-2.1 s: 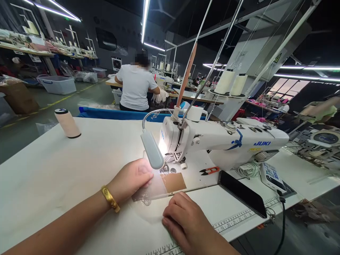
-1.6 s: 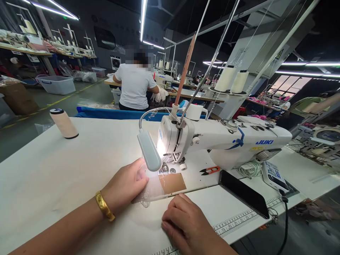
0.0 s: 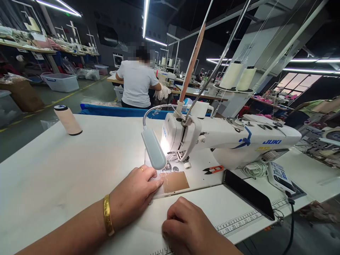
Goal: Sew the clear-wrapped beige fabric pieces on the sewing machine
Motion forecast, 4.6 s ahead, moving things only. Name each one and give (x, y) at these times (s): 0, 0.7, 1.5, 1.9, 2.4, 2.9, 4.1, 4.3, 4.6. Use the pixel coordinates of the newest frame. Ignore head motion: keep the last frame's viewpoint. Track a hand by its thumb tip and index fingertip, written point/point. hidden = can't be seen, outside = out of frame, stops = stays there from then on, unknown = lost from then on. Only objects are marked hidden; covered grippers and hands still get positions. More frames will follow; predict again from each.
sheer beige fabric piece: (158, 194) (162, 188) (161, 187) (161, 187) (161, 187) (162, 185) stops
left hand: (153, 185)/(155, 192) (159, 182)/(162, 185) (157, 178)/(157, 181) (156, 178)/(159, 181) (155, 180)/(158, 182) (156, 189)/(154, 194) (153, 187)/(153, 195) (151, 187)/(152, 193) (148, 189)/(152, 191)
right hand: (172, 226)/(169, 234) (174, 189)/(164, 190) (175, 186)/(169, 191) (175, 186)/(170, 193) (174, 186)/(168, 191) (174, 186)/(163, 184) (174, 190)/(166, 196) (175, 190)/(165, 195) (174, 190)/(164, 193)

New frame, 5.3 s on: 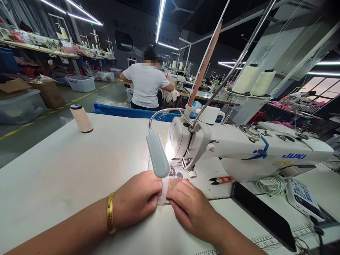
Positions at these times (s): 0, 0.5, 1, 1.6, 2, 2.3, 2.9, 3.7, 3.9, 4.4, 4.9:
sheer beige fabric piece: (164, 191) (164, 192) (164, 192) (166, 189) (167, 189) (165, 190) (166, 187) (167, 186) (167, 185) (167, 181) (167, 181)
left hand: (154, 193)/(154, 201) (153, 193)/(154, 199) (153, 195)/(153, 201) (159, 192)/(159, 202) (161, 193)/(161, 204) (160, 187)/(160, 199) (161, 186)/(162, 199) (161, 188)/(162, 202) (162, 189)/(162, 203) (165, 183)/(164, 195) (164, 184)/(164, 196)
right hand: (176, 200)/(166, 202) (177, 200)/(167, 203) (177, 202)/(167, 207) (177, 203)/(167, 208) (176, 203)/(167, 207) (177, 199)/(167, 204) (177, 199)/(167, 202) (179, 199)/(166, 201) (179, 199)/(167, 201) (177, 192)/(169, 196) (178, 192)/(167, 193)

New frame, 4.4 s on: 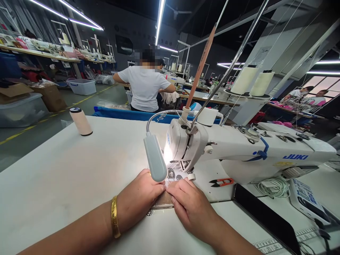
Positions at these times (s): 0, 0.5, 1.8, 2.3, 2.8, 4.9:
sheer beige fabric piece: hidden hidden hidden hidden (102, 197) (97, 186)
left hand: (164, 186)/(163, 198) (163, 187)/(163, 200) (160, 157)/(159, 157) (156, 140)/(156, 134) (95, 197)/(86, 200) (80, 160)/(82, 165)
right hand: (177, 195)/(168, 199) (177, 195)/(167, 196) (179, 189)/(172, 180) (179, 193)/(172, 188) (175, 195)/(169, 194) (104, 158)/(109, 151)

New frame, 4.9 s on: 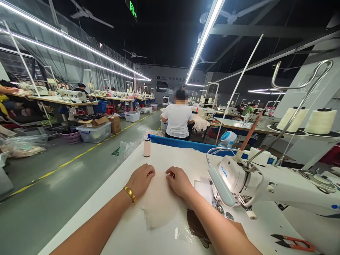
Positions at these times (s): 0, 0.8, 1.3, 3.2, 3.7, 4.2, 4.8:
sheer beige fabric piece: (159, 197) (160, 199) (180, 225) (243, 236) (228, 224) (216, 223) (217, 227)
left hand: (151, 172)/(152, 176) (161, 177)/(158, 178) (171, 183)/(170, 172) (245, 245)/(237, 252) (214, 217)/(213, 216) (222, 204)/(210, 216) (212, 208)/(204, 205)
right hand: (164, 173)/(166, 169) (165, 172)/(167, 172) (188, 212)/(192, 222) (258, 239)/(226, 212) (236, 219)/(241, 223) (257, 250)/(251, 247) outside

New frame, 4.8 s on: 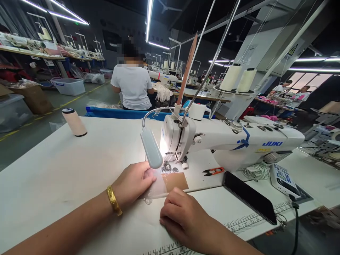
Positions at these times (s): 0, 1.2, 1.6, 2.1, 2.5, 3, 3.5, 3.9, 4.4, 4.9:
left hand: (155, 176)/(146, 176) (151, 173)/(153, 170) (152, 173)/(155, 176) (158, 180)/(162, 186) (157, 183)/(160, 188) (157, 185)/(158, 188) (158, 179)/(160, 179) (156, 179)/(159, 178) (156, 180)/(157, 183) (157, 179)/(158, 183)
right hand: (164, 216)/(165, 223) (167, 208)/(166, 214) (167, 209)/(166, 214) (166, 211)/(165, 216) (165, 218)/(163, 222) (171, 191)/(165, 195) (172, 186)/(168, 192) (172, 186)/(169, 193) (171, 186)/(164, 188) (171, 186)/(164, 189)

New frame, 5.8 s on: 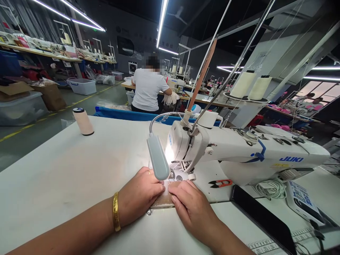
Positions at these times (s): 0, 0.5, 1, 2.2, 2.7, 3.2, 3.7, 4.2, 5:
sheer beige fabric piece: (166, 188) (165, 188) (166, 186) (165, 186) (166, 182) (165, 180) hidden hidden hidden
sheer beige fabric piece: hidden hidden hidden hidden hidden hidden hidden (109, 192) (161, 199)
left hand: (159, 186)/(159, 198) (157, 189)/(157, 203) (160, 185)/(157, 197) (161, 191)/(155, 204) (160, 181)/(160, 190) (160, 178)/(164, 181) (145, 149)/(146, 145) (103, 187)/(98, 194) (153, 205)/(150, 198)
right hand: (176, 195)/(167, 195) (175, 198)/(167, 201) (177, 200)/(168, 204) (175, 199)/(167, 202) (175, 192)/(165, 188) (180, 187)/(174, 175) (178, 194)/(172, 185) (176, 197)/(169, 194) (170, 202)/(169, 201)

